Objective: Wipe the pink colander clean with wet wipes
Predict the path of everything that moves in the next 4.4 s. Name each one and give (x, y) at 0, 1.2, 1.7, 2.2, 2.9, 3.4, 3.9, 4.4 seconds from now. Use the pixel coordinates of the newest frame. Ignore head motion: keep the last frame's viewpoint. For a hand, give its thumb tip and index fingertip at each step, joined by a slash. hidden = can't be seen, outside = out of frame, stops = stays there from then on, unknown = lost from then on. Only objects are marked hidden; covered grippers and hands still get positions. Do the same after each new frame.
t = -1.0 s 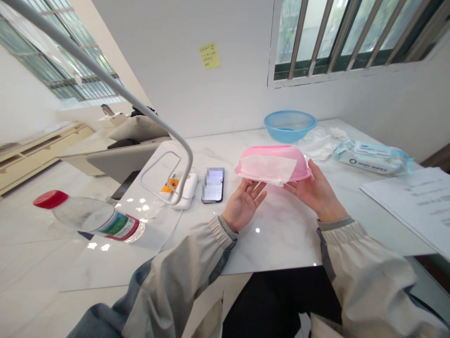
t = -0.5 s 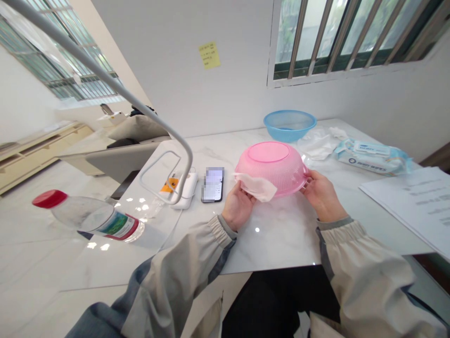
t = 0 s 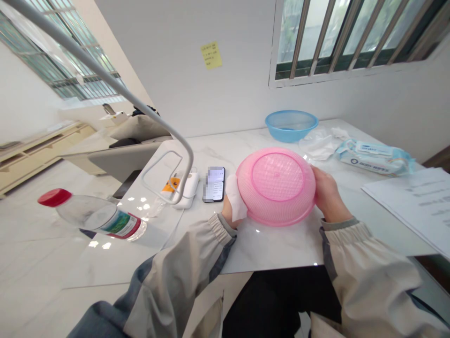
pink plastic colander: (276, 186) (280, 176) (278, 180) (287, 198) (282, 199) (283, 188) (281, 190) (282, 192)
white wet wipe: (236, 198) (232, 179) (236, 162) hidden hidden hidden (240, 169) (241, 169)
left hand: (235, 177)/(245, 175) (232, 177)/(228, 162) (231, 175)/(246, 166) (238, 178)/(252, 178) (236, 175)/(251, 174) unknown
right hand: (306, 165)/(305, 168) (334, 165)/(321, 177) (329, 167)/(315, 166) unknown

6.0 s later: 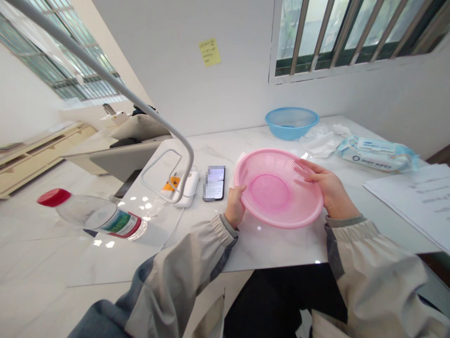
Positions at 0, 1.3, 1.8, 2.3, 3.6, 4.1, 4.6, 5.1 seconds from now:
white wet wipe: (239, 168) (237, 161) (244, 164) (251, 167) stops
left hand: (246, 184)/(248, 174) (246, 185)/(240, 166) unknown

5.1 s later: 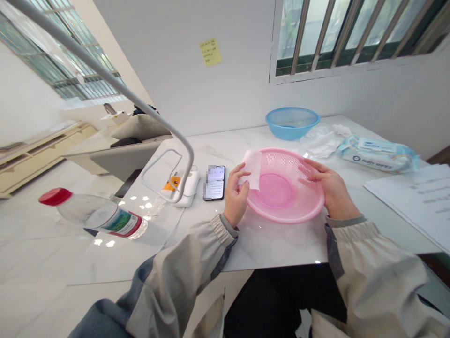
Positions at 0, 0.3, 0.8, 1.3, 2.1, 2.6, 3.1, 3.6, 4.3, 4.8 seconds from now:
pink plastic colander: (283, 186) (283, 186) (283, 186) (284, 186) (297, 180) (292, 180) (288, 180) (286, 176) (279, 167) (276, 164)
white wet wipe: (252, 170) (252, 170) (250, 170) (249, 173) (249, 185) (251, 188) stops
left hand: (246, 183)/(250, 176) (247, 183)/(251, 176) (247, 183)/(247, 169) (247, 171)/(250, 168) (256, 190)/(257, 180) (259, 198)/(259, 182) (257, 202)/(257, 181) (256, 202)/(257, 183) (259, 202)/(258, 176) (263, 201)/(261, 180)
right hand: (304, 178)/(304, 161) (305, 179)/(305, 161) (306, 179)/(305, 160) (307, 171)/(311, 155) (331, 167)/(339, 143) (323, 168)/(333, 144) (317, 170)/(328, 147) (317, 171)/(332, 148) (306, 185)/(336, 158) (298, 193)/(329, 166)

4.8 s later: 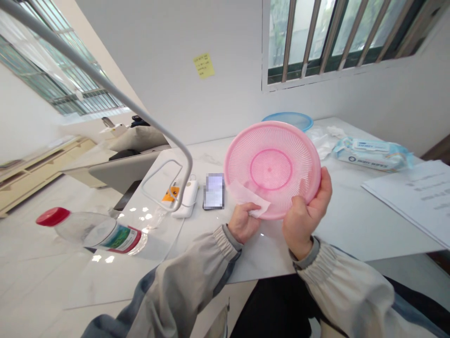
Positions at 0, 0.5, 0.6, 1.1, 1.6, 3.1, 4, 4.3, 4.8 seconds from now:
pink plastic colander: (272, 170) (308, 186) (314, 188) (311, 186) (306, 182) (296, 178) (301, 178) stops
white wet wipe: (248, 197) (249, 191) (252, 192) (253, 190) (252, 187) (250, 188) stops
left hand: (263, 208)/(260, 186) (263, 204)/(261, 187) (264, 203)/(263, 189) (264, 202)/(264, 185) (263, 199)/(263, 186) stops
right hand: (295, 198)/(323, 170) (336, 168)/(351, 142) (337, 175)/(346, 150) (341, 167)/(338, 153) (337, 162)/(338, 147) (323, 163)/(320, 160) (318, 166)/(325, 162) stops

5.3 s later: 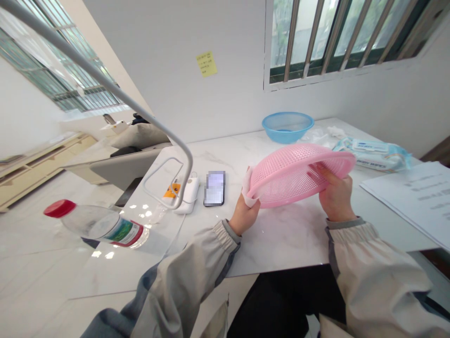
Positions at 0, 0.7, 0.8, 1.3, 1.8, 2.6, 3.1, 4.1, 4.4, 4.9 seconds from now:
pink plastic colander: (298, 176) (297, 174) (296, 174) (296, 174) (297, 174) (301, 172) (295, 173) (286, 173) (278, 170) (292, 176)
white wet wipe: (248, 189) (247, 192) (247, 192) (247, 193) (250, 194) (251, 195) (256, 195) (254, 188) (254, 189) (251, 191)
left hand: (260, 195)/(258, 176) (259, 196)/(259, 179) (258, 195)/(258, 180) (258, 194)/(259, 184) (259, 194)/(262, 188) (264, 196)/(252, 212) (266, 198)/(253, 213) (263, 192)/(252, 207) (267, 187)/(263, 198) (255, 180)/(257, 199)
right hand: (315, 165)/(322, 161) (315, 166)/(318, 160) (315, 166)/(318, 161) (314, 166)/(318, 161) (314, 166)/(318, 162) (316, 167)/(320, 162) (310, 170)/(313, 164) (319, 164)/(321, 160) (338, 155)/(322, 153) (331, 162)/(324, 160)

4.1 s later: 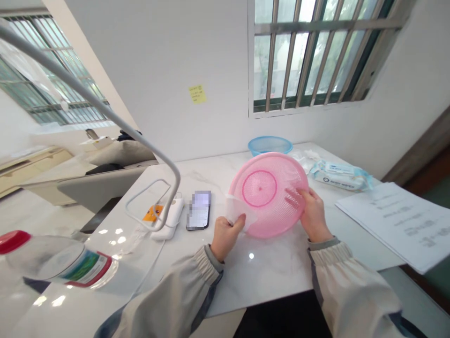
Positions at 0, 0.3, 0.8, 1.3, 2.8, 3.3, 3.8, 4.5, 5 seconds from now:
pink plastic colander: (268, 194) (261, 192) (273, 197) (257, 206) hidden hidden hidden (270, 193) (273, 196)
white wet wipe: (237, 210) (236, 212) (233, 215) hidden (223, 200) hidden hidden hidden (318, 202)
left hand: (245, 215)/(235, 231) (248, 211)/(246, 221) (237, 204)/(240, 222) (259, 224)/(253, 213) (229, 220)/(241, 219) unknown
right hand: (295, 186)/(297, 183) (310, 179)/(297, 177) (305, 186)/(299, 183) (289, 189)/(281, 182) unknown

